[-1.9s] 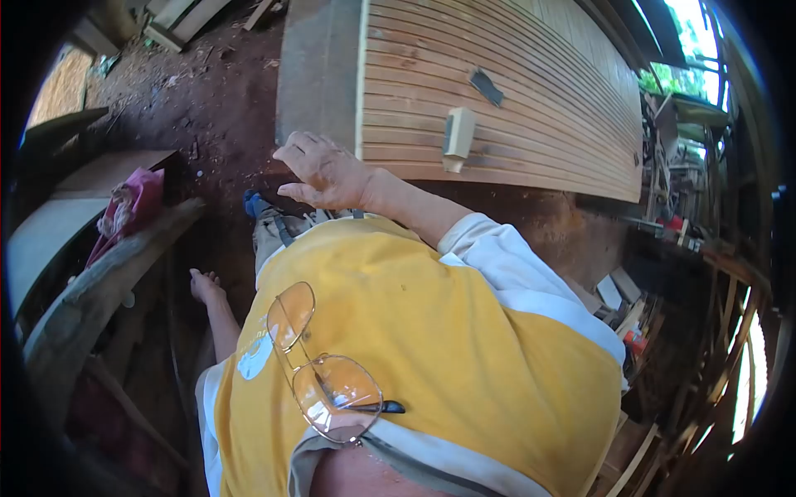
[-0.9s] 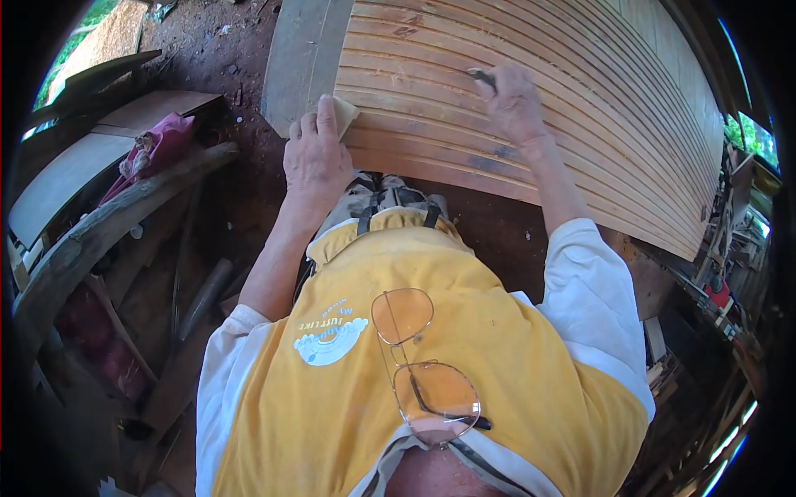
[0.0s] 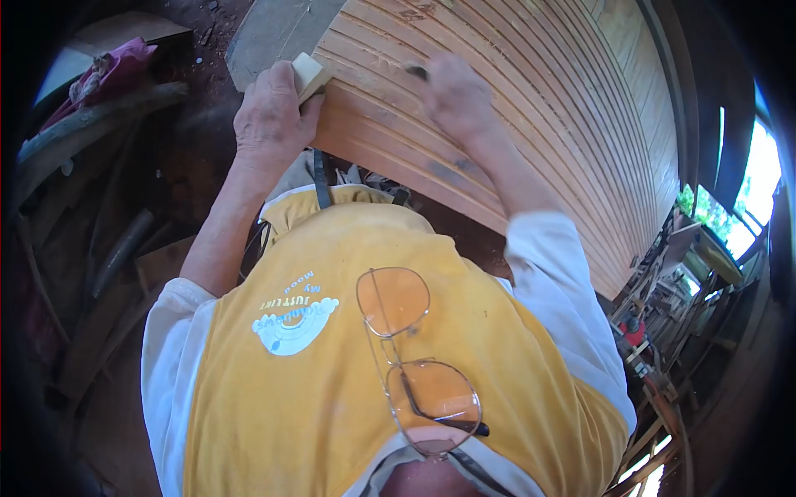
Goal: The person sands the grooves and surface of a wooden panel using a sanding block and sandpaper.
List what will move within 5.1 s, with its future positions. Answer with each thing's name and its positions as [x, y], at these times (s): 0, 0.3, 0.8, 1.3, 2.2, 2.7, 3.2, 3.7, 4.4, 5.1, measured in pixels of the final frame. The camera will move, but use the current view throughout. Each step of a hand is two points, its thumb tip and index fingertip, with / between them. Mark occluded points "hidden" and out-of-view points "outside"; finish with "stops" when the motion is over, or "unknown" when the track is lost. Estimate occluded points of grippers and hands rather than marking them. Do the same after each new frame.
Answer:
pale wooden sanding block: [307, 76] [305, 73] [306, 87] [304, 86] [305, 87] [300, 49] [363, 19] [311, 35] [331, 109] [318, 108]
dark folded sandpaper: [418, 72] [345, 32] [346, 35] [342, 32] [445, 93] [507, 136] [524, 154] [514, 146] [524, 155] [481, 120]
left hand: [312, 96]/[292, 71] [314, 92]/[291, 76] [318, 103]/[289, 95] [317, 103]/[289, 99] [313, 103]/[286, 100] [311, 65]/[286, 48] [370, 49]/[360, 25] [326, 57]/[299, 37] [347, 123]/[323, 110] [332, 123]/[308, 111]
right hand: [417, 80]/[433, 75] [355, 37]/[360, 29] [357, 48]/[365, 42] [339, 44]/[357, 35] [430, 87]/[439, 84] [502, 144]/[516, 141] [515, 156]/[530, 155] [511, 148]/[520, 146] [521, 156]/[530, 156] [483, 124]/[489, 120]

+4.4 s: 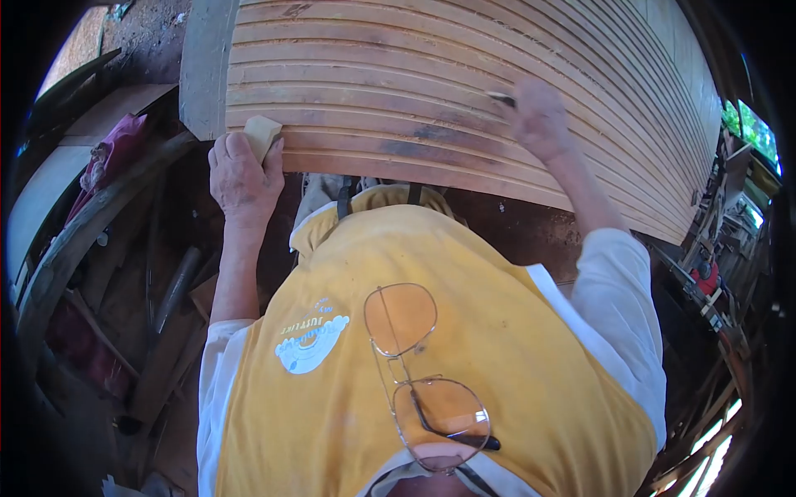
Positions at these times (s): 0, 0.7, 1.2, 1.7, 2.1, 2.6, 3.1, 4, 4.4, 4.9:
pale wooden sanding block: [260, 134] [251, 138] [246, 138] stops
dark folded sandpaper: [502, 99] [424, 78] [416, 76] [337, 65] [210, 73] [221, 67] [233, 60] [387, 64] [435, 77] [372, 64]
left hand: [278, 141]/[247, 141] [267, 145]/[238, 146] [260, 147]/[231, 147] [255, 147]/[228, 148] [254, 148]/[227, 149] [252, 146]/[226, 145] [255, 146]/[229, 146] [253, 145]/[227, 150] [263, 137]/[234, 146] [263, 142]/[233, 147]
right hand: [499, 102]/[512, 99] [429, 81]/[434, 74] [412, 83]/[432, 75] [341, 72]/[352, 65] [210, 71]/[214, 66] [207, 76]/[213, 70] [240, 73]/[255, 55] [374, 77]/[388, 65] [444, 85]/[452, 76] [394, 73]/[400, 66]

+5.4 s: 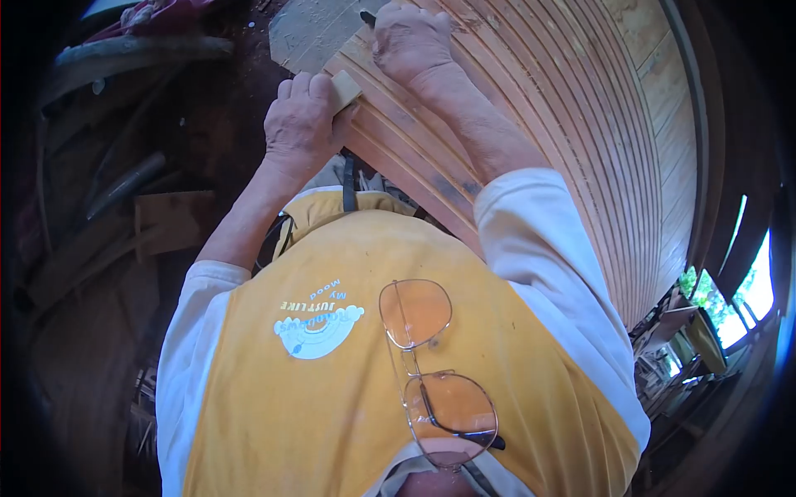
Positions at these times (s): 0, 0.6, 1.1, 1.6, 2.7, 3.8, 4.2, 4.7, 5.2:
pale wooden sanding block: [343, 91] [345, 88] [338, 47] [474, 112] [489, 135] [387, 92] [334, 68] stops
dark folded sandpaper: [369, 19] [381, 25] [397, 33] [548, 194] [589, 259] [480, 118] [456, 94] [456, 97] [459, 104]
left hand: [349, 107]/[327, 90] [352, 105]/[329, 85] [337, 67]/[327, 35] [446, 115]/[470, 100] [475, 145]/[494, 127] [381, 113]/[373, 89] [340, 82]/[315, 69] stops
right hand: [384, 38]/[396, 34] [381, 37]/[401, 35] [396, 46]/[413, 46] [542, 187]/[554, 200] [585, 250]/[584, 263] [478, 128]/[492, 124] [448, 99]/[464, 97] [445, 107]/[463, 103] [449, 105]/[462, 103]

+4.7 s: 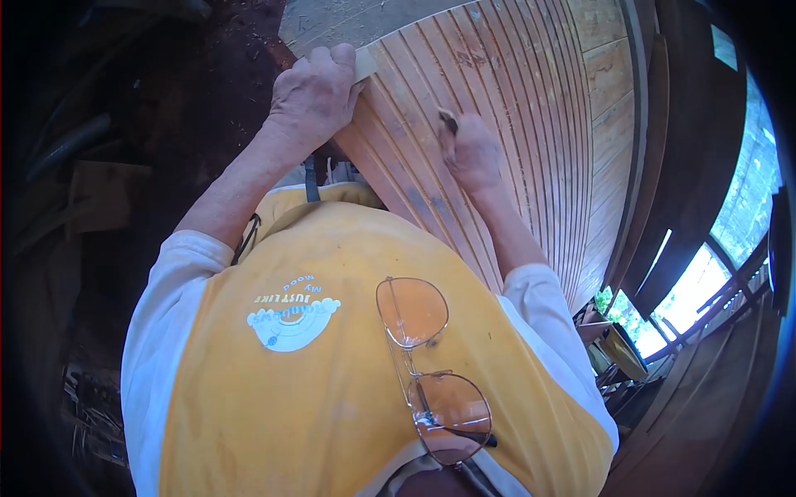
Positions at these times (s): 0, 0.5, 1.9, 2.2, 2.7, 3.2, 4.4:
pale wooden sanding block: [363, 63] [363, 64] [363, 65] [438, 56] [439, 77] [339, 37] [348, 72]
dark folded sandpaper: [448, 121] [447, 126] [409, 44] [466, 153] [464, 152] [406, 38] [389, 5]
left hand: [358, 81]/[341, 63] [357, 83]/[340, 65] [363, 84]/[346, 64] [430, 64]/[429, 40] [424, 93]/[425, 76] [348, 51]/[328, 30] [355, 92]/[335, 73]
right hand: [437, 127]/[452, 127] [438, 126]/[450, 126] [405, 54]/[417, 54] [458, 156]/[470, 160] [458, 156]/[470, 158] [401, 51]/[411, 51] [395, 22]/[407, 17]

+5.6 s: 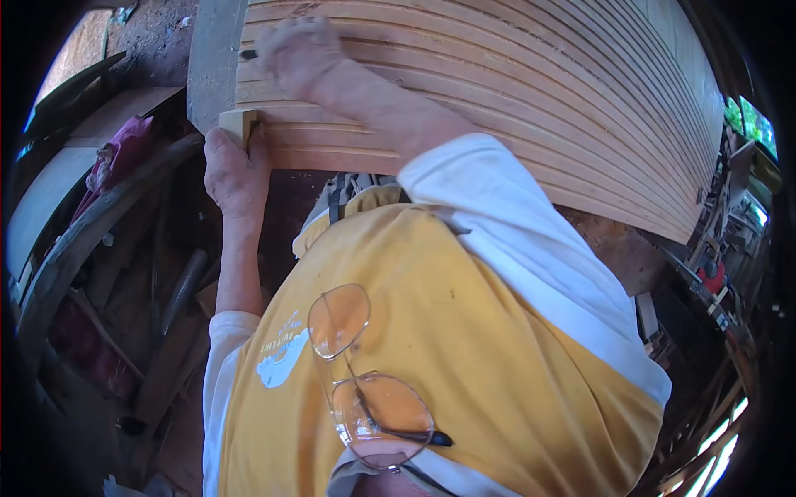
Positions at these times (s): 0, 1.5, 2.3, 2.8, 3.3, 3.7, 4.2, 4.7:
pale wooden sanding block: [236, 127] [242, 116] [250, 125] [241, 122] [240, 118] [244, 116] stops
dark folded sandpaper: [249, 55] [558, 116] [514, 93] [500, 87] [363, 58] [383, 60] [381, 61] [374, 60]
left hand: [260, 131]/[231, 141] [266, 109]/[229, 135] [277, 120]/[237, 141] [266, 116]/[231, 136] stops
right hand: [262, 64]/[279, 51] [559, 129]/[565, 126] [514, 104]/[525, 97] [500, 96]/[514, 92] [383, 67]/[390, 59] [390, 67]/[402, 58] [392, 69]/[395, 58] [367, 67]/[376, 52]

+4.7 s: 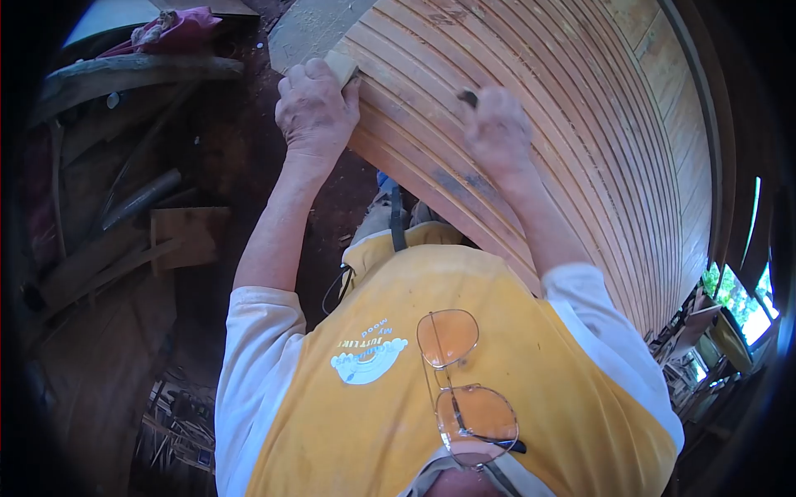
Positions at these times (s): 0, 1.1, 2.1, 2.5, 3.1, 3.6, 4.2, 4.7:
pale wooden sanding block: [340, 67] [339, 69] [334, 65] [584, 233] [596, 253] [508, 131] [409, 96] [404, 91]
dark folded sandpaper: [468, 98] [494, 126] [578, 240] [590, 255] [600, 271] [552, 195] [512, 141] [559, 197]
left hand: [357, 84]/[321, 75] [356, 83]/[320, 76] [358, 80]/[313, 73] [575, 247]/[583, 233] [591, 262]/[596, 244] [513, 149]/[491, 127] [428, 112]/[383, 99] [428, 109]/[379, 95]
right hand: [460, 100]/[473, 93] [488, 127]/[493, 122] [576, 239]/[583, 244] [587, 261]/[596, 260] [599, 274]/[607, 273] [561, 205]/[563, 198] [524, 154]/[530, 150] [558, 209]/[564, 207]

